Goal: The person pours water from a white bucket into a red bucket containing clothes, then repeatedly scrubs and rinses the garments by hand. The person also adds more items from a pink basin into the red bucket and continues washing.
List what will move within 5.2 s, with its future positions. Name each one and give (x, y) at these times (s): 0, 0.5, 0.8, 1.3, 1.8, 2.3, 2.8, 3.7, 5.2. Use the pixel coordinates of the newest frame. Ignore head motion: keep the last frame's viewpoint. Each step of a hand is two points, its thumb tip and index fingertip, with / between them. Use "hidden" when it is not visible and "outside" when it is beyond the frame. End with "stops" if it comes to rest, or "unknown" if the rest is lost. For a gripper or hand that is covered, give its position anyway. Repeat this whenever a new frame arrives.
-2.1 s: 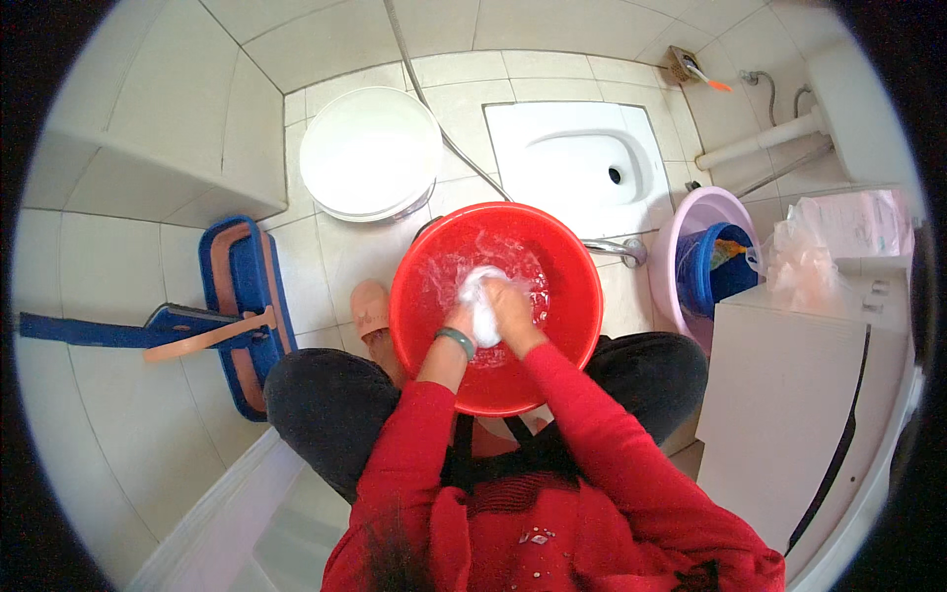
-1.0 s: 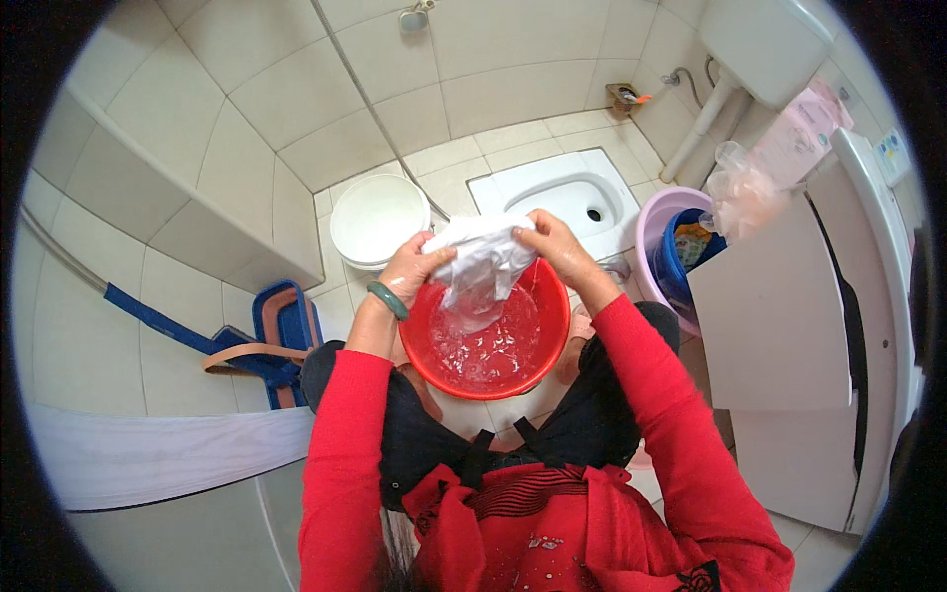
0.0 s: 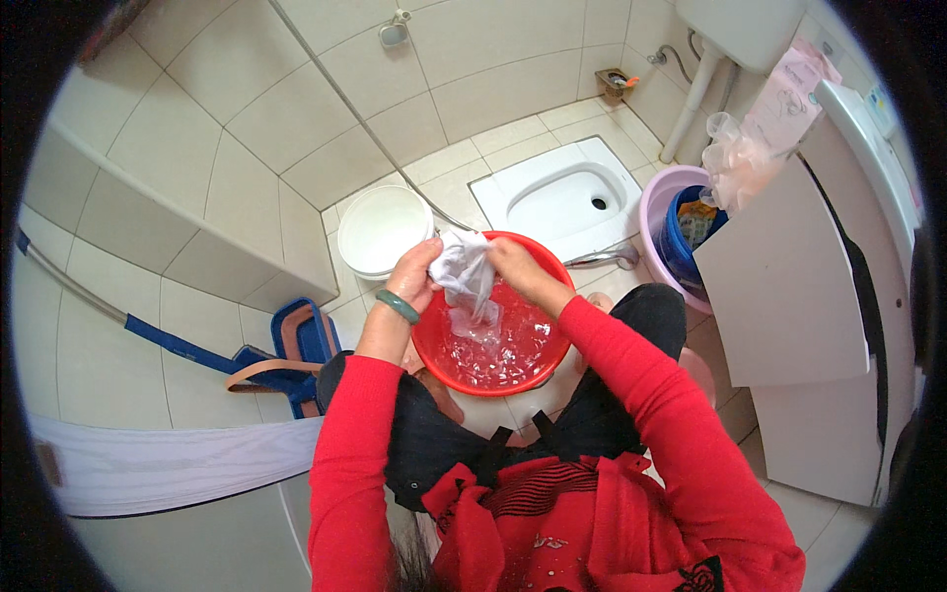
large white garment: (466, 278) (469, 243) (472, 259) (484, 281) (516, 270) (488, 284) (469, 222) (493, 328) (485, 326)
left hand: (434, 241)/(447, 243) (366, 220)/(372, 219) (392, 229)/(393, 227) (440, 264)/(447, 254) (497, 297)/(496, 267) (449, 279)/(443, 275) (402, 211)/(412, 202) (496, 346)/(488, 338) (471, 315)/(493, 315)
right hand: (488, 253)/(480, 258) (543, 186)/(534, 190) (519, 200)/(513, 196) (489, 245)/(486, 249) (507, 231)/(503, 239) (534, 241)/(538, 242) (540, 147)/(527, 151) (513, 345)/(513, 340) (464, 334)/(473, 331)

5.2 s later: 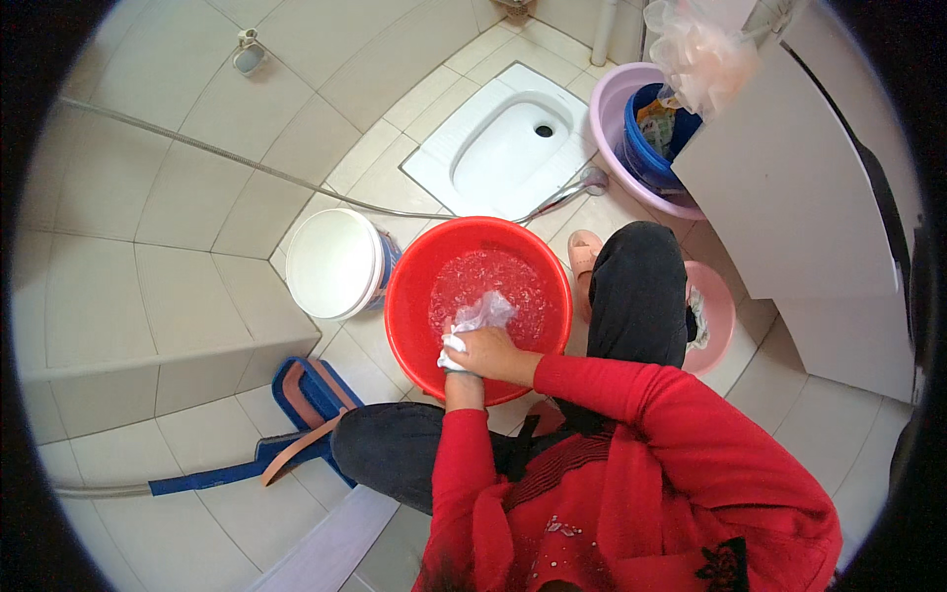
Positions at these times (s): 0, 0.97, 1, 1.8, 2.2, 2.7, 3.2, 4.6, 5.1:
large white garment: (475, 323) (478, 326) (479, 327) (482, 326) (490, 326) (457, 323) (470, 326) (489, 309) (481, 309)
left hand: (456, 314)/(479, 306) (459, 313)/(481, 307) (459, 311)/(481, 304) (434, 313)/(446, 318) (459, 331)/(472, 327) (448, 314)/(464, 298) (457, 314)/(472, 302) (461, 306)/(471, 294) (465, 315)/(471, 328)
right hand: (456, 343)/(465, 334) (464, 353)/(459, 343) (463, 350)/(458, 340) (480, 317)/(481, 304) (488, 301)/(494, 291) (450, 351)/(450, 334) (456, 324)/(469, 311) (479, 283)/(493, 275) (497, 290)/(493, 271)

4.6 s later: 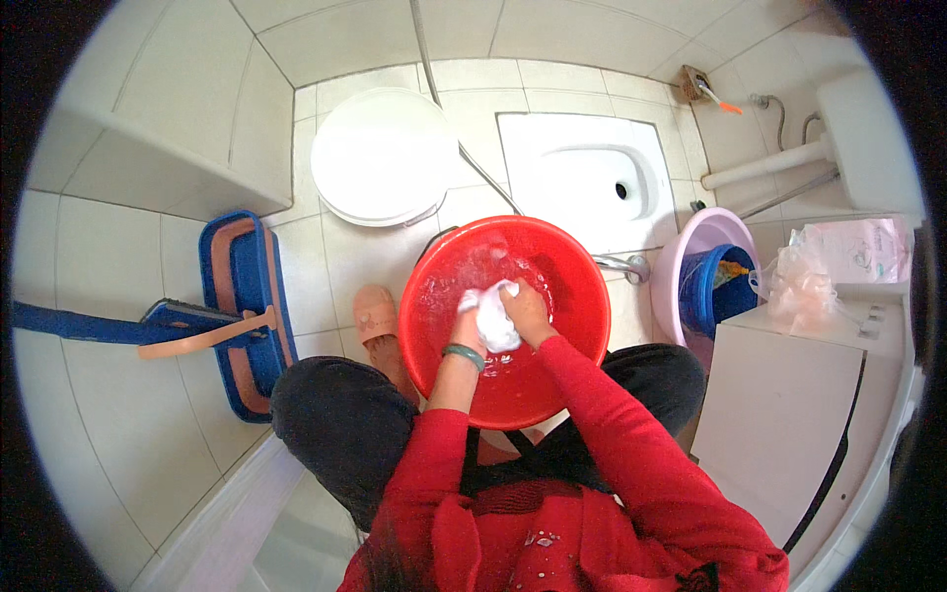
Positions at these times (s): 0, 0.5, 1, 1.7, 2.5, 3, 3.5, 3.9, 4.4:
large white garment: (493, 314) (477, 303) (473, 307) (482, 311) (507, 314) (524, 320) (524, 318) (502, 317) (529, 340)
left hand: (474, 293)/(487, 288) (462, 299)/(449, 310) (454, 284)/(474, 287) (457, 286)/(479, 295) (491, 336)/(491, 310) (455, 260)/(497, 240) (513, 254)/(508, 251) (497, 269)/(490, 260) (456, 225)/(467, 250)
right hand: (502, 284)/(514, 283) (505, 298)/(511, 278) (462, 319)/(465, 314) (496, 325)/(488, 317) (504, 320)/(480, 318) (538, 309)/(499, 309) (510, 329)/(487, 301) (473, 335)/(479, 316) (541, 346)/(504, 305)

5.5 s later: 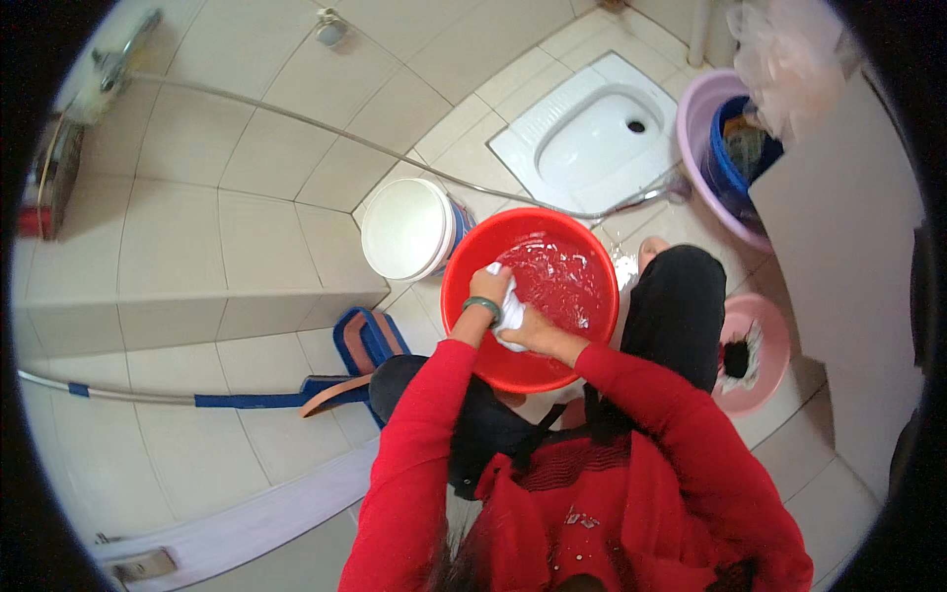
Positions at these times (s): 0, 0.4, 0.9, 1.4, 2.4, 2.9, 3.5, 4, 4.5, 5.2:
large white garment: (507, 308) (405, 250) (420, 233) stops
pink plastic basin: (741, 352) (741, 352) (741, 352) (741, 352) (717, 288) (662, 227) (589, 160) (573, 143) (498, 304) (407, 318)
red patterned sock: (721, 355) (721, 355) (721, 355) (721, 355) (690, 268) (665, 204) (565, 136) (526, 145) (504, 317) (497, 384)
black sock: (735, 358) (735, 358) (735, 358) (735, 358) (706, 293) (663, 238) (610, 158) (590, 131) (540, 284) (527, 345)
small off-white cloth: (753, 351) (753, 351) (753, 351) (753, 351) (721, 312) (686, 249) (629, 150) (597, 116) (488, 272) (446, 369)
left hand: (507, 268)/(500, 277) (356, 243)/(386, 236) (369, 239)/(384, 238) (391, 233)/(400, 231) (423, 244)/(432, 239) (434, 235)/(448, 229) (425, 225)/(441, 220) (399, 238)/(414, 229) (387, 252)/(400, 240) (375, 258)/(387, 246)
right hand: (501, 332)/(503, 323) (505, 297)/(512, 283) (624, 273)/(610, 253) (724, 408)/(719, 413) (720, 337)/(716, 337) (680, 283)/(676, 275) (663, 186)/(661, 184) (682, 142)/(674, 136) (559, 229)/(544, 201) (522, 264)/(491, 265)

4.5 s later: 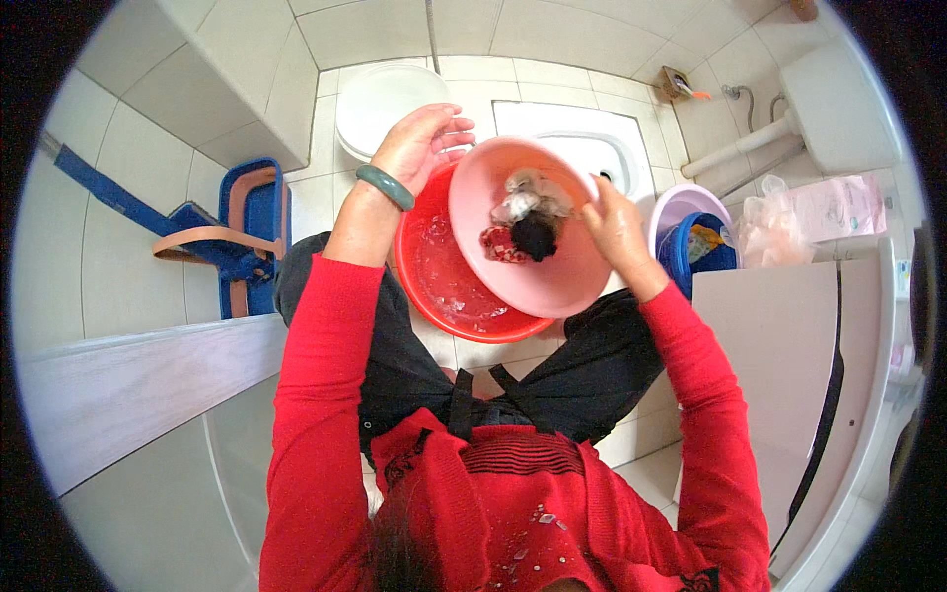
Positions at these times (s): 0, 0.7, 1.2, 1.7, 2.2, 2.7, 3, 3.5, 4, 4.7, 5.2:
pink plastic basin: (533, 226) (475, 180) (511, 219) (482, 231) (473, 228) (497, 199) (509, 184) (570, 154) (541, 154) (720, 232) (642, 390)
red patterned sock: (502, 244) (480, 230) stops
black sock: (534, 237) (505, 273) stops
small off-white cloth: (528, 195) (446, 255) stops
left hand: (449, 107)/(461, 109) (432, 103)/(443, 103) (417, 101)/(428, 100) (441, 106)/(450, 107) (473, 119)/(480, 119) (450, 112)/(458, 114) (415, 99)/(424, 99) (423, 103)/(430, 104) (410, 99)/(416, 98) (421, 106)/(427, 105) (448, 125)/(453, 125)
right hand: (590, 205)/(590, 178) (577, 208)/(563, 190) (600, 219)/(602, 181) (558, 244)/(558, 210) (547, 240)/(550, 212) (597, 216)/(594, 197) (582, 238)/(575, 225) (621, 220)/(630, 194) (601, 227)/(591, 195) (694, 270)/(704, 246) (642, 411)/(646, 407)

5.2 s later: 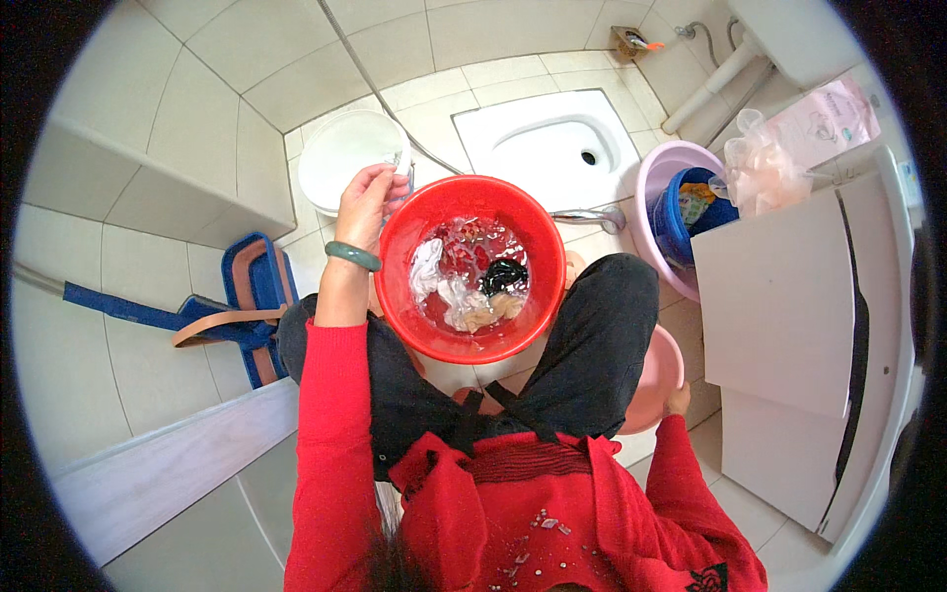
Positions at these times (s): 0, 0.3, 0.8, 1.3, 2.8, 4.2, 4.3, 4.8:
small off-white cloth: (431, 271) (431, 271) (431, 271) (453, 296) (456, 259) (453, 270) (449, 264) (458, 322)
left hand: (387, 171)/(394, 168) (421, 177)/(427, 176) (418, 174)/(425, 173) (392, 177)/(401, 174) (458, 236)/(476, 237) (448, 267)/(467, 264) (447, 270)/(464, 269) (427, 298)/(438, 297)
right hand: (676, 386)/(680, 380) (686, 359)/(693, 353) (493, 250)/(486, 240) (469, 301)/(466, 287) (461, 256)/(465, 260) (449, 268)/(458, 262) (442, 276)/(446, 271) (451, 291)/(449, 277)

